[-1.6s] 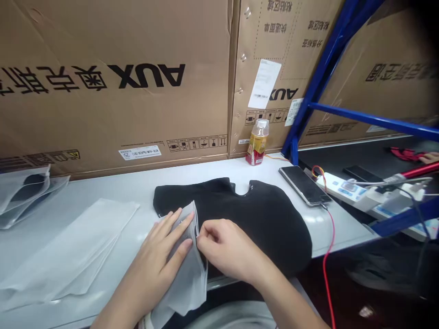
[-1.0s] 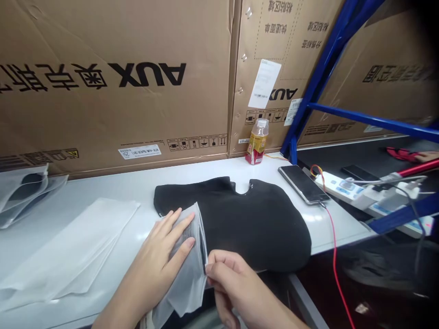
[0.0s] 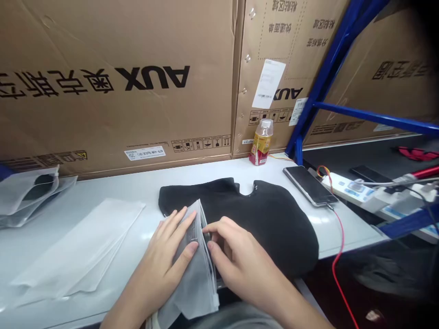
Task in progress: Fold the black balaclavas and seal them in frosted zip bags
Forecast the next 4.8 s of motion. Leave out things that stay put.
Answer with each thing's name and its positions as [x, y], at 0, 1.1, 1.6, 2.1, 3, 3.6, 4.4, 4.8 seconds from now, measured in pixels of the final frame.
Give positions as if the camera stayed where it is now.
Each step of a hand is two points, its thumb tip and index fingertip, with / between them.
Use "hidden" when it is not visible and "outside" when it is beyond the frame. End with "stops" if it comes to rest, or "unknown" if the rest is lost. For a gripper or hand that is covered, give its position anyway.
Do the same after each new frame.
frosted zip bag: [191, 267] hidden [89, 247] stops
black balaclava: hidden [253, 219] [249, 201] [237, 204] [230, 241] [237, 231] [234, 235] [231, 238]
right hand: [213, 247]/[201, 239] [245, 245]/[240, 217] [252, 204]/[250, 199] [285, 189]/[294, 181] [279, 217]/[273, 216] [273, 181]/[273, 184] [245, 184]/[233, 187] [230, 182]/[223, 181]

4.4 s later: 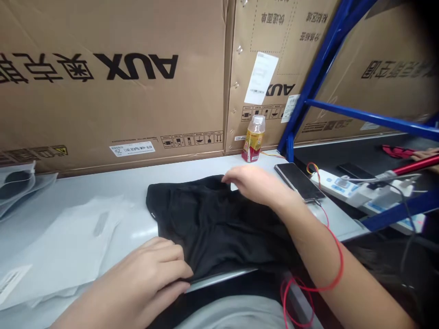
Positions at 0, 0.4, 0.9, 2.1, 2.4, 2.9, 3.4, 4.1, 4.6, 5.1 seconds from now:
right hand: [235, 182]/[223, 185] [220, 180]/[214, 179] [240, 185]/[234, 171] [252, 211]/[247, 189] [240, 234]/[240, 204] [260, 201]/[253, 188] [263, 183]/[263, 181] [252, 227]/[254, 222] [254, 223]/[247, 220] [227, 179]/[221, 182]

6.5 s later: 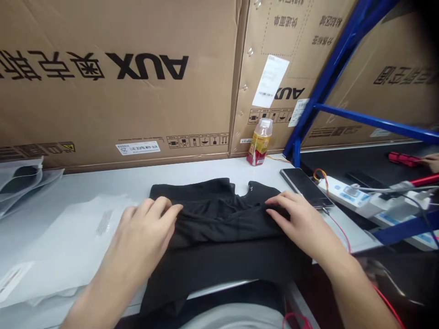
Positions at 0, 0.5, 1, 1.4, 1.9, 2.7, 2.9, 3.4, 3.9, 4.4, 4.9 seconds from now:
frosted zip bag: [63, 249] [63, 249] [63, 249] [63, 249] [63, 249] [63, 249] [63, 249] [55, 258] [138, 247] [172, 248] [175, 259]
black balaclava: [223, 222] [222, 223] [227, 220] [220, 224] [216, 224] [220, 221] [221, 232] [225, 226] [225, 215] stops
left hand: [170, 220]/[179, 211] [201, 237]/[202, 209] [271, 257]/[253, 218] [217, 254]/[222, 230] [198, 248]/[206, 225] [221, 222]/[220, 202] [229, 235]/[225, 208] [102, 244]/[98, 238] [147, 258]/[144, 248] [176, 269]/[186, 271] [174, 252]/[171, 244]
right hand: [271, 209]/[267, 206] [240, 227]/[227, 208] [281, 215]/[291, 218] [229, 247]/[217, 221] [236, 216]/[250, 226] [229, 218]/[219, 199] [225, 226]/[218, 205] [245, 220]/[235, 200] [214, 248]/[198, 238] [201, 251]/[204, 256] [201, 261]/[204, 266]

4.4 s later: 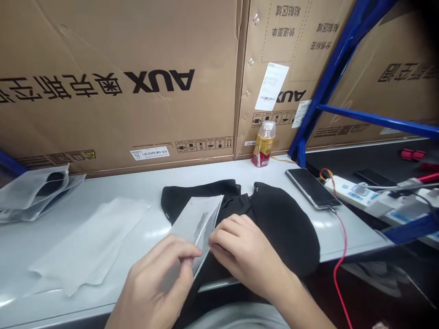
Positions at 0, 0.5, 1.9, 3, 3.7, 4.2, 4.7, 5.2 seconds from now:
frosted zip bag: [187, 239] [189, 249] [190, 234] [188, 226] [188, 230] [187, 228] [187, 232] [203, 236]
black balaclava: [235, 210] [235, 210] [219, 229] [203, 235] [194, 234] [194, 232] [195, 241] [204, 240]
left hand: [190, 258]/[198, 261] [188, 244]/[184, 238] [196, 223]/[197, 201] [202, 219]/[205, 204] [201, 233]/[205, 209] [204, 246]/[204, 216] [183, 261]/[204, 233] [190, 260]/[204, 230]
right hand: [211, 244]/[214, 249] [211, 254]/[214, 258] [221, 230]/[233, 202] [199, 258]/[194, 234] [198, 251]/[187, 240] [203, 259]/[184, 234] [224, 242]/[205, 233] [234, 226]/[224, 227]

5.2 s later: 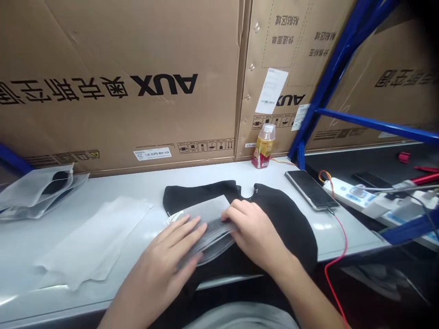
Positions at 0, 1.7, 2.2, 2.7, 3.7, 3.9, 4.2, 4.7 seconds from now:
frosted zip bag: [204, 233] [205, 228] [188, 239] [197, 269] [206, 239] [214, 242] [214, 241] [219, 247]
left hand: [192, 257]/[205, 228] [176, 271]/[182, 263] unknown
right hand: [234, 224]/[224, 226] [189, 268]/[188, 271] [227, 230]/[225, 238] [234, 257]/[238, 261] [230, 230]/[220, 206] [236, 233]/[221, 210] [221, 242]/[213, 216] [236, 229]/[223, 212]

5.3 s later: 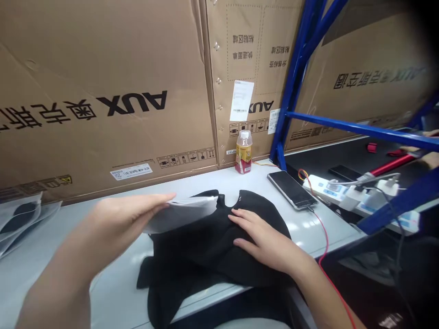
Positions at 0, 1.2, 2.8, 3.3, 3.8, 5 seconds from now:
frosted zip bag: [180, 213] [170, 191] stops
black balaclava: [219, 247] [213, 252] [207, 254] [208, 269] [203, 245] [194, 246]
left hand: [160, 210]/[172, 199] [177, 306]/[186, 278] [155, 211]/[160, 214] [151, 324]/[165, 285] [149, 266]/[155, 250] unknown
right hand: [237, 241]/[229, 218] [262, 215]/[259, 208] [227, 203]/[219, 206] [287, 292]/[265, 266] [261, 226]/[257, 221] [203, 248]/[209, 207]

